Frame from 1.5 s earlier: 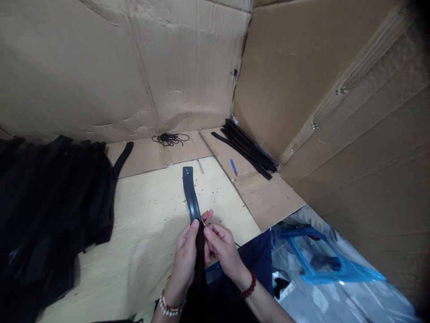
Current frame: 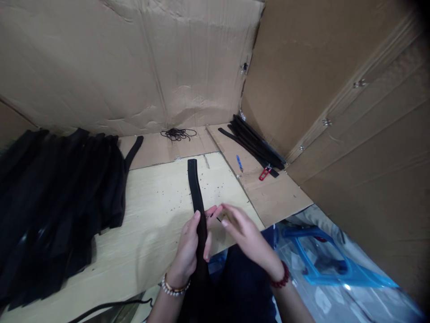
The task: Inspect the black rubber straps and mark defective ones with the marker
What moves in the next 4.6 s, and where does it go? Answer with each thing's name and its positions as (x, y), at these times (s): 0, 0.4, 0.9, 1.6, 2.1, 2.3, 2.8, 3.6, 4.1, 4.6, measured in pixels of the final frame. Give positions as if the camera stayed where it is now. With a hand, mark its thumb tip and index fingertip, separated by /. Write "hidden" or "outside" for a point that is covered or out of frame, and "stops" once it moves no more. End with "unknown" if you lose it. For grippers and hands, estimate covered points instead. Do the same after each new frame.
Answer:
black strap with cord-wrapped middle: (202, 231) (216, 232) (230, 195) (212, 187) (165, 146) (158, 144) (141, 141) (155, 140) (150, 141) (158, 144)
thin dark cord: (222, 222) (252, 231) (292, 216) (241, 193) hidden hidden hidden hidden hidden (208, 186)
left hand: (201, 210)/(218, 209) (226, 207)/(232, 219) (237, 171)/(242, 180) (222, 162)/(230, 166) (169, 112)/(183, 140) (162, 116)/(175, 141) (121, 99)/(161, 140) (156, 110)/(171, 140) (136, 103)/(163, 141) (158, 112)/(172, 140)
right hand: (224, 221)/(221, 206) (271, 234)/(269, 244) (282, 219)/(279, 223) (255, 199)/(255, 202) (174, 129)/(174, 124) (169, 130)/(166, 124) (157, 116)/(158, 130) (162, 118)/(172, 136) (157, 115)/(162, 126) (163, 126)/(166, 127)

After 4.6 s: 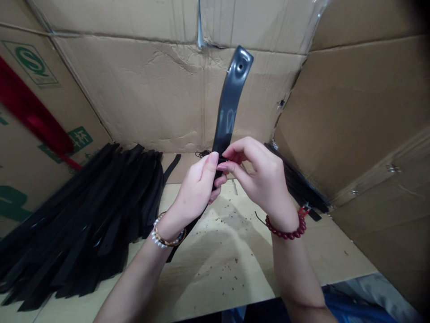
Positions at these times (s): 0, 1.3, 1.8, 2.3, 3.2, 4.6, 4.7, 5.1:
black strap with cord-wrapped middle: (214, 175) (200, 170) (205, 172) (219, 180) stops
blue pen-like tool: hidden hidden (264, 147) (265, 144) (259, 143) (256, 142) stops
left hand: (221, 150)/(224, 171) (204, 143)/(218, 156) (209, 146)/(227, 151) (227, 155)/(228, 171) stops

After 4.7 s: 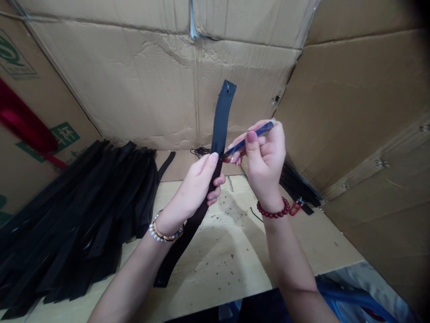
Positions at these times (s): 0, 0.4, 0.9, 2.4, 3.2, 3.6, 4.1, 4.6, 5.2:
black strap with cord-wrapped middle: (213, 179) (213, 180) (209, 180) (204, 172) (205, 176) (207, 176) (209, 177) (208, 177) (202, 178)
blue pen-like tool: (249, 138) (249, 138) (240, 139) (240, 129) (232, 135) (242, 130) (246, 129) (244, 129) (227, 136)
left hand: (222, 153)/(224, 165) (220, 153)/(224, 165) (219, 154)/(222, 165) (215, 144)/(220, 158) (217, 147)/(223, 163) (217, 149)/(223, 165) (221, 151)/(222, 167) (219, 150)/(220, 165) (213, 149)/(219, 161)
right hand: (251, 131)/(244, 122) (251, 134)/(246, 128) (237, 133)/(241, 138) (232, 127)/(234, 137) (226, 127)/(231, 140) (240, 122)/(234, 133) (245, 124)/(236, 133) (238, 124)/(237, 135) (223, 127)/(229, 142)

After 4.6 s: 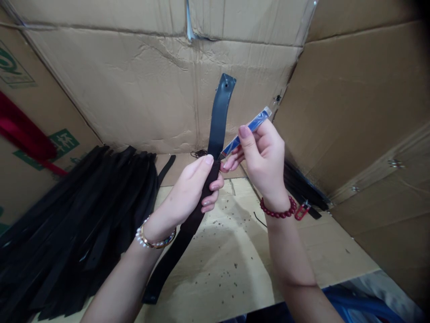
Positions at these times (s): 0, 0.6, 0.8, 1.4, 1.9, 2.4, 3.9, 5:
black strap with cord-wrapped middle: (208, 185) (201, 185) (206, 187) (204, 183) (205, 182) (206, 184) (199, 187) (198, 183)
blue pen-like tool: (245, 133) (226, 140) (228, 140) (234, 136) (238, 134) (236, 135) (224, 142) (219, 140)
left hand: (218, 155)/(220, 171) (212, 154)/(219, 167) (215, 156)/(221, 169) (210, 149)/(221, 166) (211, 149)/(221, 170) (213, 150)/(222, 171) (208, 153)/(222, 168) (196, 145)/(216, 168)
right hand: (238, 128)/(238, 139) (222, 131)/(230, 146) (220, 132)/(228, 147) (231, 126)/(233, 144) (234, 125)/(235, 142) (235, 124)/(235, 143) (216, 138)/(223, 155) (211, 136)/(216, 156)

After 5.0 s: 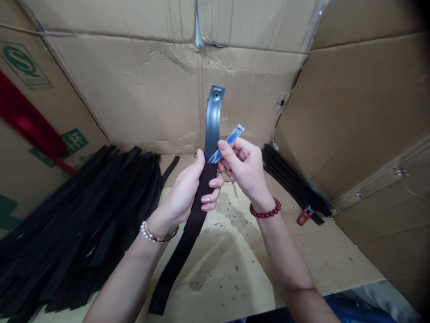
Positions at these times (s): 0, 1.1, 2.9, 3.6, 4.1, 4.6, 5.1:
plain black strap: hidden hidden (86, 153) (208, 162) (206, 174) (181, 162) (203, 161)
blue pen-like tool: (226, 144) (217, 185) stops
thin dark cord: (260, 223) (260, 223) (260, 223) (274, 133) (227, 166) (210, 169) (219, 169)
left hand: (203, 148)/(222, 171) (211, 149)/(217, 158) (85, 166)/(64, 148) (214, 156)/(215, 151) (214, 161)/(217, 149) (182, 148)/(184, 138) (205, 155)/(213, 149)
right hand: (218, 140)/(222, 159) (214, 177)/(215, 176) (271, 208)/(271, 211) (293, 144)/(287, 152) (214, 164)/(216, 166) (205, 173)/(209, 174) (206, 170)/(207, 174)

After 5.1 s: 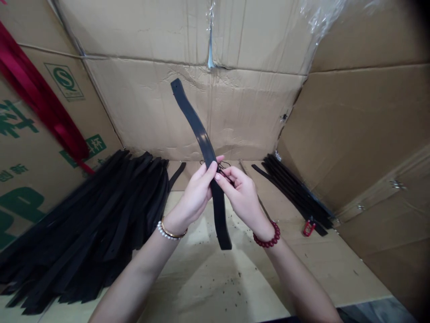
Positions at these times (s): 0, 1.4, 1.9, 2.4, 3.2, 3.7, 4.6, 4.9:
plain black strap: (212, 167) (189, 192) (139, 231) (222, 157) (214, 158) (215, 150) (211, 152) (208, 150)
thin dark cord: (225, 175) (232, 219) (194, 211) (232, 161) (243, 151) (233, 168) (233, 167) (241, 171)
left hand: (215, 162)/(222, 156) (209, 166)/(211, 159) unknown
right hand: (216, 175)/(216, 179) (207, 176)/(197, 169) (110, 211)/(139, 195) (222, 142)/(218, 153) (245, 158)/(241, 150) (229, 165)/(225, 165) (229, 169)/(229, 171) (230, 171)/(228, 168)

